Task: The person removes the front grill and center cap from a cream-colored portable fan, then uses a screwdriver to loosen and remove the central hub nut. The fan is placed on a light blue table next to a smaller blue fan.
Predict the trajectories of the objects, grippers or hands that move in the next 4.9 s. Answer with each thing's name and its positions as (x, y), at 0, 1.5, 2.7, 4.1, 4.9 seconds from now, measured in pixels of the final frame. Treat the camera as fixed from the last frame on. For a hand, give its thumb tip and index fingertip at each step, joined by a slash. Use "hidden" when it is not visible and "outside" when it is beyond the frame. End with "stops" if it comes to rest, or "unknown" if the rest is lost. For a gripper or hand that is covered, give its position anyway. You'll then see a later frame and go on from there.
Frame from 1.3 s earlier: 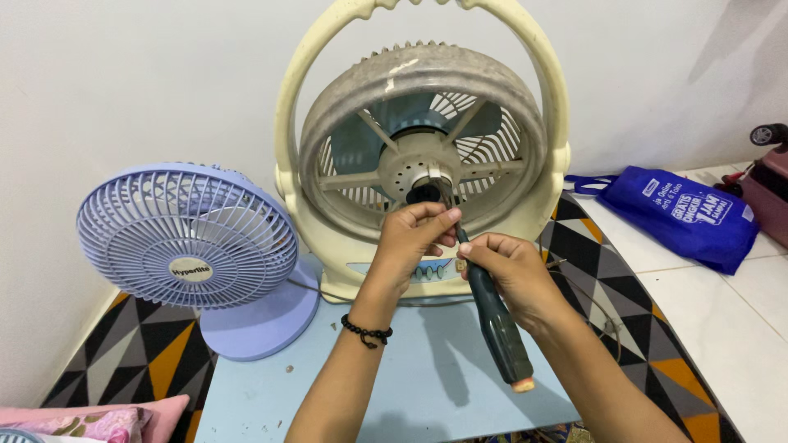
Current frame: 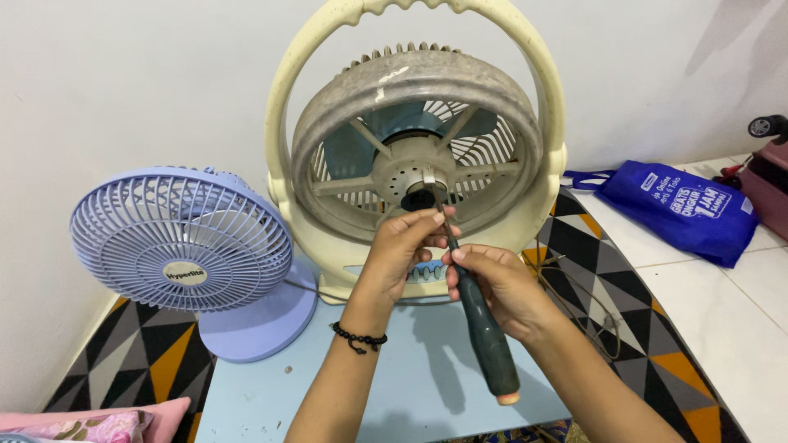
dark green-handled screwdriver: (479, 314) (468, 296) (482, 286) stops
left hand: (436, 217)/(450, 213) (440, 190)/(433, 187) (436, 186)/(433, 179) (435, 192)/(437, 182) (432, 193)/(433, 177)
right hand: (459, 253)/(448, 263) (468, 266)/(465, 274) (483, 258)/(478, 263) stops

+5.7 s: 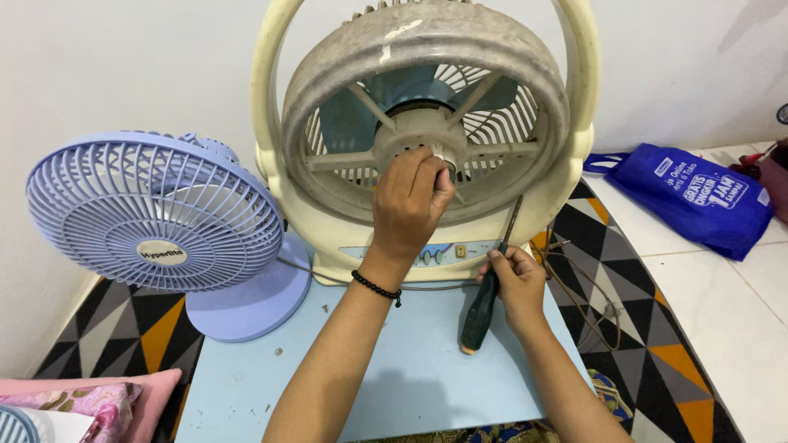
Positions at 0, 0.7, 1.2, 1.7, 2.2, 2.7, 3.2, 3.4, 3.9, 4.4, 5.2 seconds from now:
dark green-handled screwdriver: (489, 284) (477, 303) (478, 295) (479, 297) (503, 304) (508, 307) (491, 305) (479, 310) (486, 310) (475, 310) (467, 315)
left hand: (447, 170)/(439, 164) (414, 211)/(412, 194) (418, 205)/(417, 179) (430, 205)/(431, 176) (430, 204)/(433, 178) (445, 214)/(454, 191) (445, 204)/(446, 188) (441, 202)/(444, 184) (447, 205)/(449, 190) (443, 209)/(451, 193) (441, 213)/(444, 195)
right hand: (493, 253)/(488, 260) (466, 268)/(454, 267) (457, 252)/(447, 257) (459, 249)/(447, 256) (468, 241)/(454, 256) (466, 250)/(476, 271) (470, 236)/(450, 256) (458, 249)/(451, 265) (479, 239)/(449, 257) (457, 244)/(456, 259) (452, 259)/(455, 269)

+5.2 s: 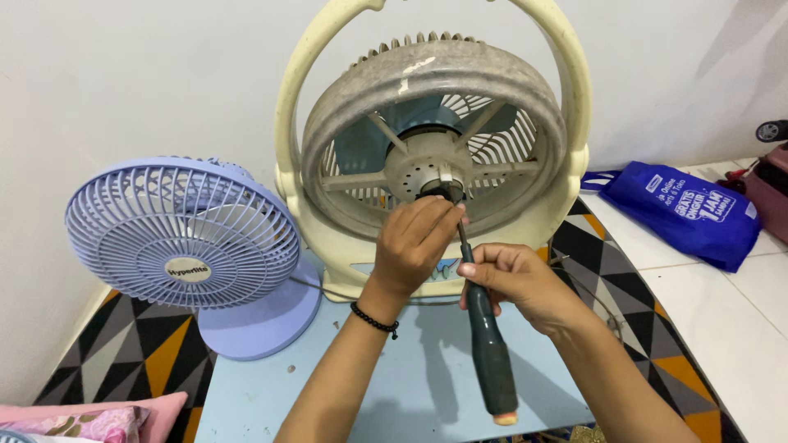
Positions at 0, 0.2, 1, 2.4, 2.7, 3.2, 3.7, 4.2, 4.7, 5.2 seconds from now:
dark green-handled screwdriver: (481, 317) (475, 313) (498, 307) (497, 301) (502, 301) (513, 303) stops
small metal screw: hidden hidden hidden hidden hidden hidden hidden (455, 185) (443, 195) (323, 298)
left hand: (456, 223)/(459, 206) (444, 224)/(459, 203) (456, 215)/(456, 199) (461, 191)/(455, 180) (454, 194)/(457, 178) (470, 195)/(455, 181) (461, 193)/(459, 181) (461, 187)/(451, 187) (443, 204)/(437, 197) (322, 307)/(321, 297)
right hand: (466, 265)/(468, 276) (455, 267)/(463, 274) (476, 251)/(465, 263) (483, 270)/(481, 278) (488, 268)/(485, 277) (498, 265)/(495, 278) (498, 266)/(494, 278) (496, 267)/(493, 278) stops

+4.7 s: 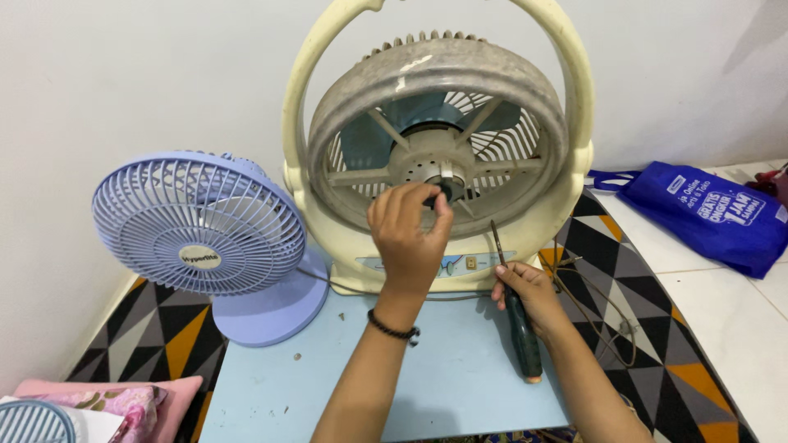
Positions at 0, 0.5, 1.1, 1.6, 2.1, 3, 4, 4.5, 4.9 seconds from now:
dark green-handled screwdriver: (515, 305) (517, 308) (517, 306) (518, 306) (518, 313) (520, 311) (520, 309) (562, 297) (614, 251)
small metal screw: (441, 191) (328, 291) hidden hidden hidden (265, 315) (261, 322) stops
small metal screw: (341, 316) (341, 316) hidden hidden (262, 313) (263, 317) (265, 321) stops
left hand: (441, 200)/(434, 193) (327, 299)/(327, 290) (346, 309)/(344, 306) (342, 311)/(344, 306) (271, 313)/(267, 306) (262, 316)/(259, 310) (264, 318)/(262, 312) (343, 282)/(342, 273) (384, 255)/(369, 231)
right hand: (500, 268)/(496, 277) (499, 271)/(495, 280) (500, 267)/(498, 276) (501, 267)/(497, 277) (500, 275)/(496, 285) (503, 272)/(498, 281) (502, 272)/(497, 281) (571, 261)/(558, 270) (619, 208)/(614, 216)

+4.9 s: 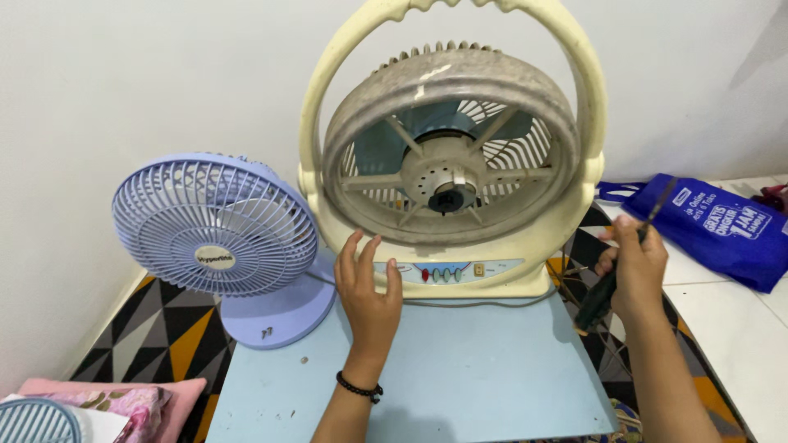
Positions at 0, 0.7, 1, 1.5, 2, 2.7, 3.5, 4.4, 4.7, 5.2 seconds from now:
dark green-handled screwdriver: (619, 262) (594, 203) (593, 197) (610, 208) (611, 231) (570, 254) (562, 300) (517, 313) (516, 315) (520, 320)
cream portable fan: (451, 155) (446, 153) (446, 149) (453, 151) (448, 163) (437, 164) (484, 186) (431, 179) stops
left hand: (392, 262)/(377, 238) (411, 259)/(355, 230) (412, 256)/(361, 226) (409, 237)/(363, 205) (424, 231)/(375, 200) (571, 257)/(515, 214) (485, 309)/(481, 256) (400, 295)/(408, 258) (421, 290)/(362, 243) (444, 260)/(363, 233)
right hand: (625, 219)/(619, 227) (584, 169)/(580, 149) (578, 167)/(573, 148) (578, 183)/(585, 158) (631, 190)/(588, 175) (567, 216)/(557, 231) (544, 274)/(551, 291) (491, 292)/(479, 293) (490, 292)/(474, 297) (497, 299)/(479, 301)

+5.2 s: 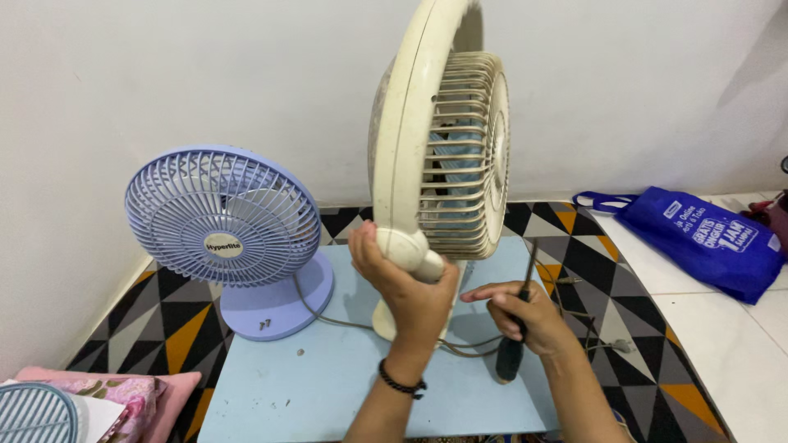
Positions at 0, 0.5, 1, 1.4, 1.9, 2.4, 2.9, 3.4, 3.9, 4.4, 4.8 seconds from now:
dark green-handled screwdriver: (518, 317) (560, 259) (542, 202) (567, 200) (624, 224) (624, 252) (619, 263) (585, 261) (583, 267) (611, 258) (619, 278)
cream portable fan: (437, 175) (433, 169) (442, 172) (454, 160) (479, 146) (478, 150) (481, 148) (476, 146) (477, 148) stops
left hand: (447, 255)/(371, 225) (413, 262)/(339, 216) (408, 273)/(336, 219) (393, 255)/(331, 195) (383, 218)/(349, 159) (359, 189)/(336, 150) (362, 178)/(335, 147) (400, 216)/(329, 162) (407, 230)/(328, 168) (404, 226)/(331, 176) (411, 193)/(393, 151)
right hand: (496, 297)/(478, 299) (553, 217)/(546, 210) (552, 150)/(525, 167) (582, 143)/(569, 169) (645, 174)/(611, 174) (632, 205)/(611, 200) (593, 230)/(617, 204) (543, 232)/(584, 200) (537, 239)/(592, 200) (589, 226)/(599, 204) (592, 233)/(588, 251)

